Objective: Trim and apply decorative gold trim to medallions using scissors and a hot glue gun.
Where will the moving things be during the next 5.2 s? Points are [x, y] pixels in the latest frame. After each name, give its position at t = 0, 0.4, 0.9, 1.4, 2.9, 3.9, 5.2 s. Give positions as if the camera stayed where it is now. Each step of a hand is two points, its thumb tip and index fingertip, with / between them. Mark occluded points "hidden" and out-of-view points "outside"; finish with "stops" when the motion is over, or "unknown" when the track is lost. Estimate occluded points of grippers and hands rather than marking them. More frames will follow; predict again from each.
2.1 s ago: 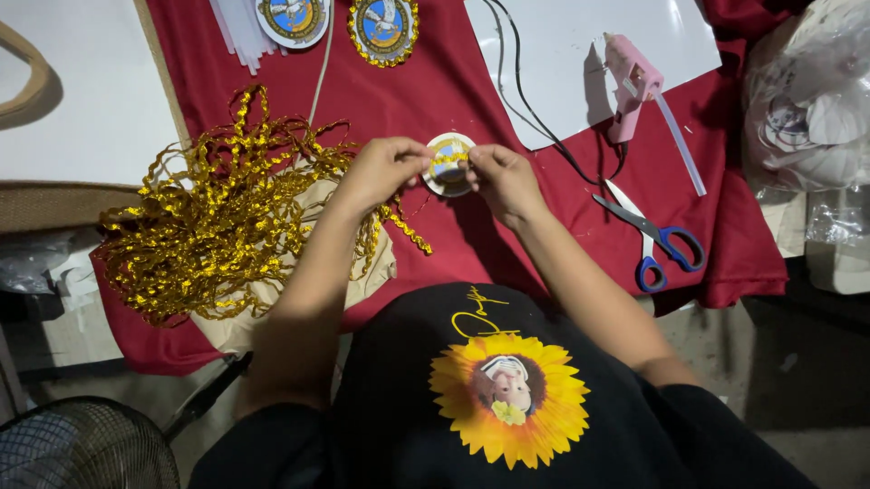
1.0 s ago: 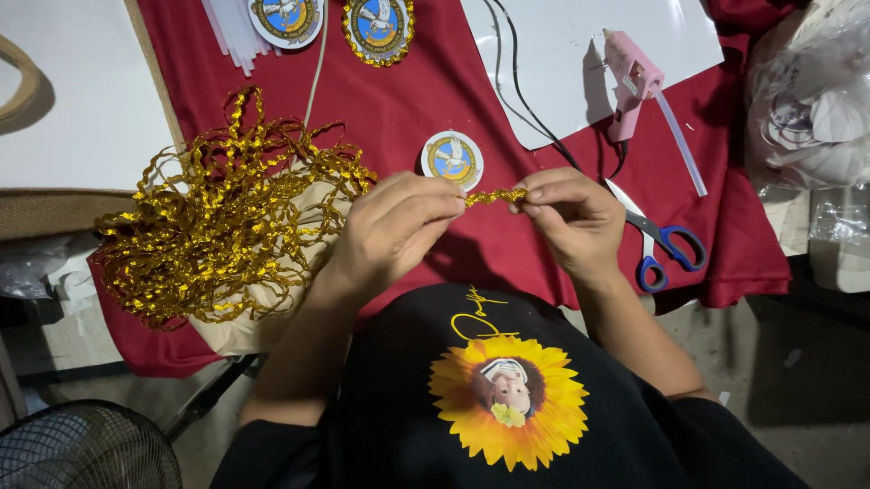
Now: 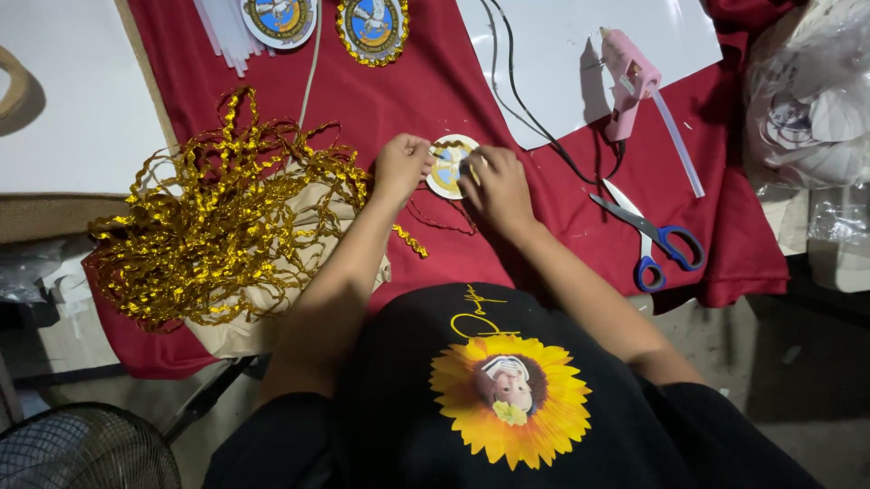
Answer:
strand of wavy gold trim: [444, 145] [428, 237] [456, 227] stops
pink hot glue gun: [631, 75] [631, 75] [631, 75] [632, 75] [626, 97] [502, 126] [497, 124]
left hand: [426, 143]/[428, 148] [420, 216]/[417, 210] [444, 201]/[444, 195] [450, 207]/[447, 198] stops
right hand: [466, 178]/[473, 156] [465, 207]/[477, 173] [473, 199]/[481, 172] [616, 107]/[650, 87] [618, 124]/[636, 97] [507, 137]/[511, 130] [500, 137]/[515, 134]

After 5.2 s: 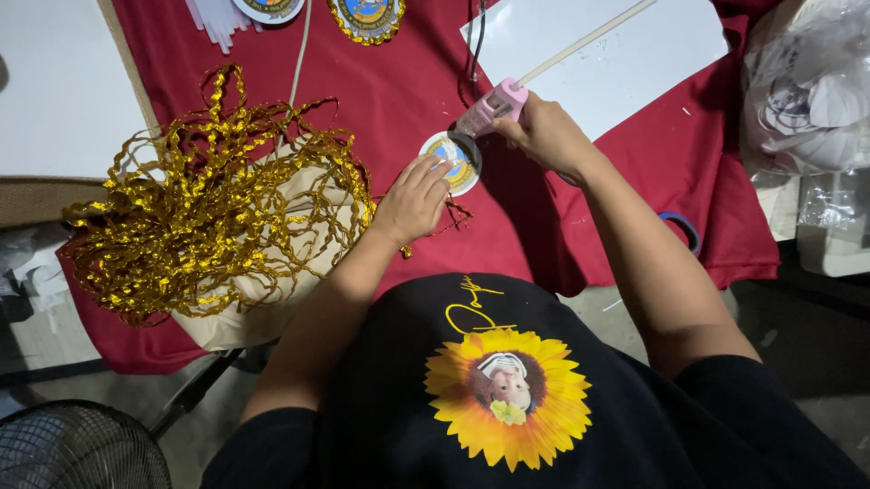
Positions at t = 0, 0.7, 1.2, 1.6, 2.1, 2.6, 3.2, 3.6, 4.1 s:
pink hot glue gun: [495, 110] [501, 111] [507, 112] [511, 116] [514, 121] [503, 112] [489, 107] stops
right hand: [496, 123]/[511, 120] [503, 127]/[516, 122] [508, 128]/[519, 122] [514, 132]/[525, 127] [517, 137]/[531, 129] [507, 127]/[520, 121] [491, 123]/[506, 112] stops

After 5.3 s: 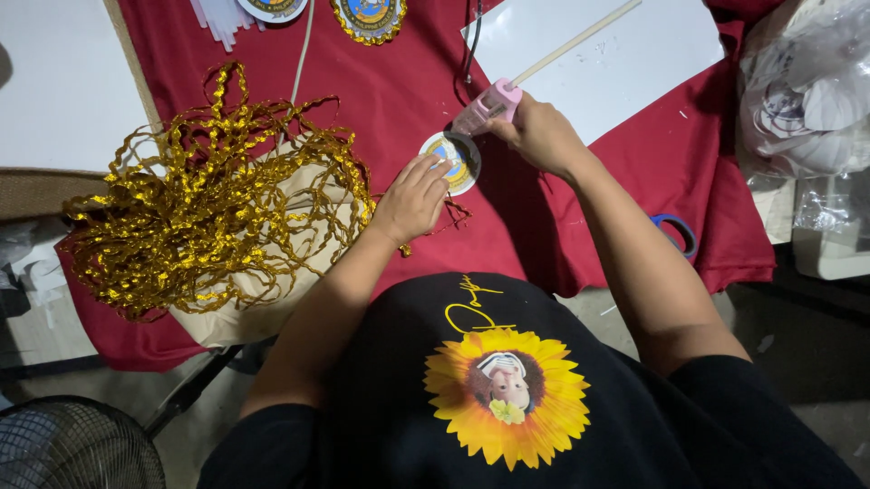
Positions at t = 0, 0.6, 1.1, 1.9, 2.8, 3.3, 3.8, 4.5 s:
strand of wavy gold trim: [453, 215] [453, 215] [453, 215] [450, 171] [454, 145] [456, 136] stops
pink hot glue gun: [489, 109] [500, 112] [510, 120] [642, 75] stops
left hand: [444, 194]/[445, 180] [444, 194]/[444, 181] [443, 193]/[444, 180] [444, 158]/[438, 157] [444, 134]/[440, 135] [446, 122]/[438, 125] stops
right hand: [490, 125]/[506, 110] [501, 129]/[517, 119] [511, 139]/[529, 126] [619, 94]/[636, 96] [485, 150]/[486, 149] [481, 146]/[483, 146] [478, 146]/[485, 147] [484, 165]/[473, 142]

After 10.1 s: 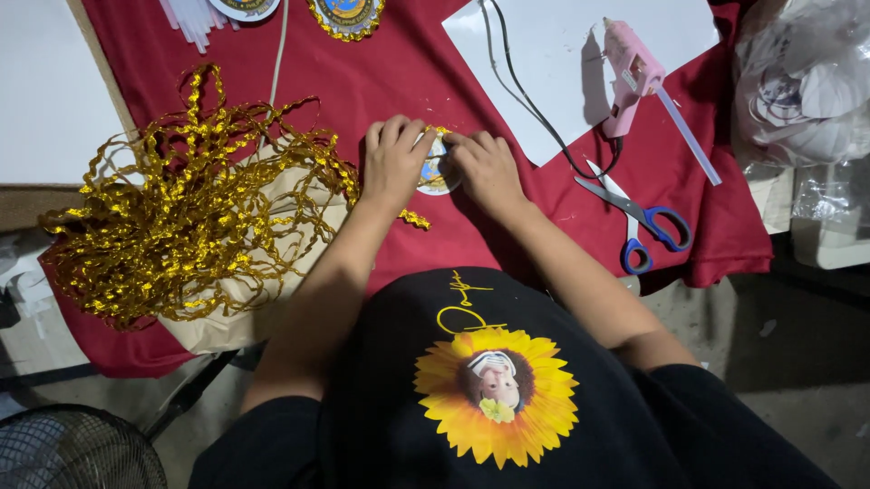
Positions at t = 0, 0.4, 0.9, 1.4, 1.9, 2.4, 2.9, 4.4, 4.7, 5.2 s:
left hand: [424, 150]/[431, 128] [422, 152]/[431, 130] [420, 130]/[415, 106] [425, 145]/[430, 126] [429, 152]/[436, 130] [429, 151]/[429, 130] [429, 154]/[430, 137] [388, 122]/[385, 121] [420, 133]/[403, 108] [419, 131]/[410, 108]
right hand: [459, 163]/[456, 153] [456, 152]/[455, 142] [453, 160]/[450, 152] [476, 115]/[468, 119] [531, 94]/[524, 99] [461, 120]/[466, 120] [440, 129]/[448, 124] [503, 133]/[498, 129] [460, 142]/[467, 134] [457, 144]/[467, 129]

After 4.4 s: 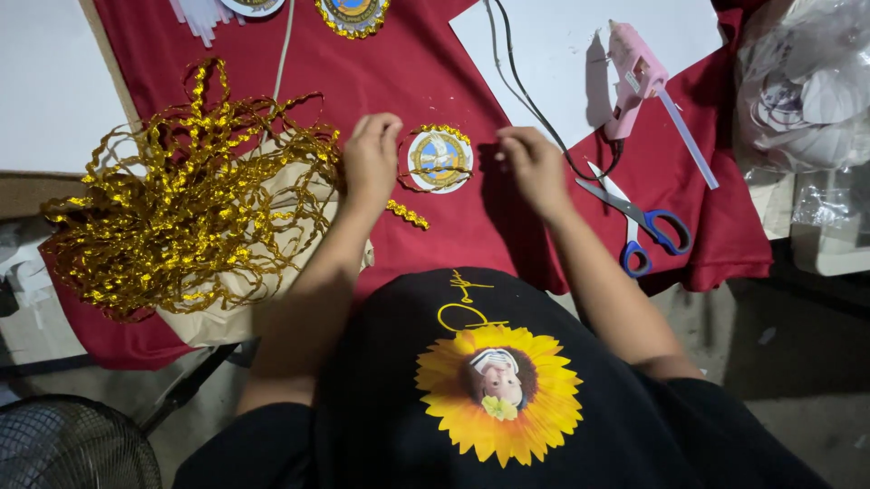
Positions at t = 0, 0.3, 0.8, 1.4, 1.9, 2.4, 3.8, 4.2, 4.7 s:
left hand: [395, 124]/[392, 123] [426, 136]/[409, 111] [424, 134]/[416, 110] [433, 140]/[417, 113] [429, 137]/[417, 112] [437, 139]/[424, 115] [435, 138]/[418, 114] [438, 142]/[421, 119] [431, 134]/[417, 110]
right hand: [508, 138]/[504, 133] [465, 145]/[473, 138] [462, 148]/[472, 133] [467, 144]/[471, 145] [474, 135]/[471, 139] [466, 139]/[462, 142] [482, 138]/[478, 142] [483, 138]/[478, 142] [496, 122]/[494, 137]

